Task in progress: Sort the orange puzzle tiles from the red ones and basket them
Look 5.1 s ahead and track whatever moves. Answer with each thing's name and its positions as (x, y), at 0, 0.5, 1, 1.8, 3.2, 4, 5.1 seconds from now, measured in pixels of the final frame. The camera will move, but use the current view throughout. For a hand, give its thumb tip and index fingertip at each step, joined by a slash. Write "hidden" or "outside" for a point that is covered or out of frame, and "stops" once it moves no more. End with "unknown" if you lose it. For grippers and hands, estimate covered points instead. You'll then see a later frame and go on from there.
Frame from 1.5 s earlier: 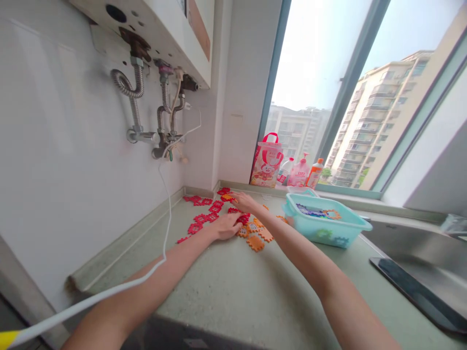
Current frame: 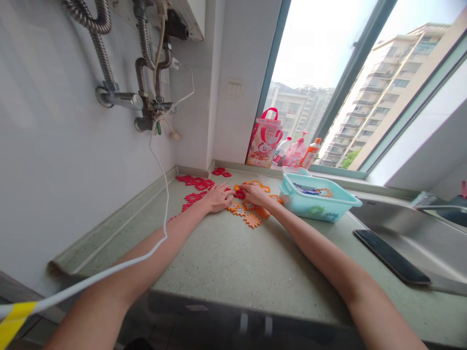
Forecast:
red puzzle tile: (240, 194) (249, 187) (248, 186) (232, 193) hidden hidden hidden
left hand: (233, 198)/(235, 196) (228, 195)/(223, 189) (227, 195)/(221, 189) (228, 197)/(234, 191) (256, 208)/(255, 205) (251, 201)/(251, 206) (233, 224)/(237, 213)
right hand: (243, 190)/(237, 188) (253, 191)/(248, 187) (245, 184)/(247, 183) (239, 193)/(237, 186) (271, 222)/(261, 209) (267, 213)/(260, 207) (298, 250)/(281, 232)

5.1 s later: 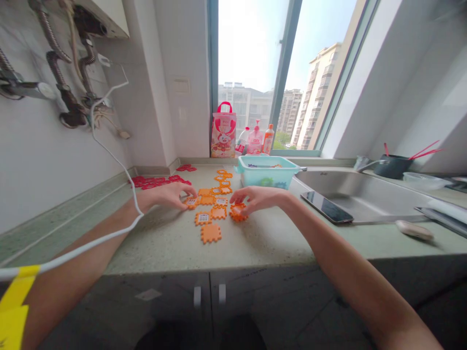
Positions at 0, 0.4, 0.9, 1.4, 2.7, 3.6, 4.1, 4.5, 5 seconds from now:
orange toothed puzzle tile: (238, 212) (239, 208) (278, 154) hidden hidden hidden hidden hidden hidden
orange tile with white label: (203, 218) (203, 218) (203, 215) (197, 202) (241, 172) hidden hidden hidden hidden
orange puzzle tile: hidden hidden hidden hidden (220, 200) (224, 202) (227, 195) (222, 202) (234, 179)
left hand: (187, 209)/(194, 200) (188, 206)/(191, 195) (200, 227)/(205, 212) (197, 212)/(198, 202) (203, 204)/(205, 193) (204, 196)/(206, 189) (208, 202)/(209, 198) (217, 209)/(214, 198) (210, 190)/(211, 186)
right hand: (243, 217)/(231, 207) (240, 218)/(232, 207) (271, 158)/(276, 149) (220, 218)/(218, 211) (241, 179)/(242, 171) (224, 200)/(219, 194) (228, 201)/(221, 195) (220, 212)/(219, 206) (236, 187)/(231, 182)

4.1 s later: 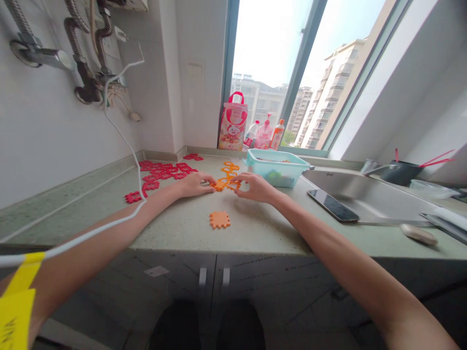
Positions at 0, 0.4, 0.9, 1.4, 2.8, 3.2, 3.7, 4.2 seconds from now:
solid orange square tile: (220, 220) (220, 220) (220, 220) (220, 220) hidden (200, 210) stops
orange puzzle tile: (233, 186) (229, 192) (242, 170) hidden hidden hidden hidden hidden
left hand: (215, 190)/(215, 187) (224, 197)/(221, 187) (219, 179)/(219, 175) (221, 186)/(220, 182) unknown
right hand: (236, 191)/(229, 184) (227, 200)/(226, 195) (245, 178)/(240, 172) (281, 156)/(282, 156) (239, 182)/(237, 178) (241, 186)/(243, 184) (240, 190)/(239, 185) (238, 195)/(237, 191)

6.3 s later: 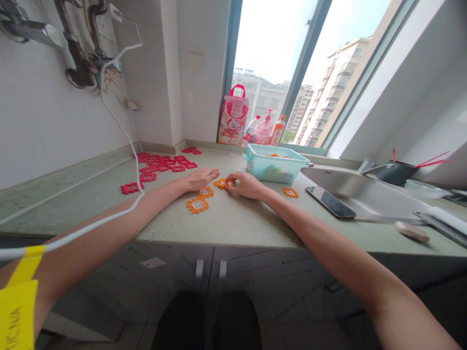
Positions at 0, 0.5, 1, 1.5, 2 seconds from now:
orange puzzle tile: (222, 184) (235, 166) hidden hidden hidden
orange tile with white label: (206, 193) (218, 191) (220, 191) (228, 184) (181, 201)
left hand: (219, 176)/(221, 172) (221, 188)/(223, 182) (215, 177)/(219, 173) (215, 179)/(220, 176) (211, 169)/(215, 168)
right hand: (228, 188)/(225, 186) (235, 172)/(235, 169) (223, 191)/(223, 187) (228, 183)/(229, 179) (202, 203)/(199, 195)

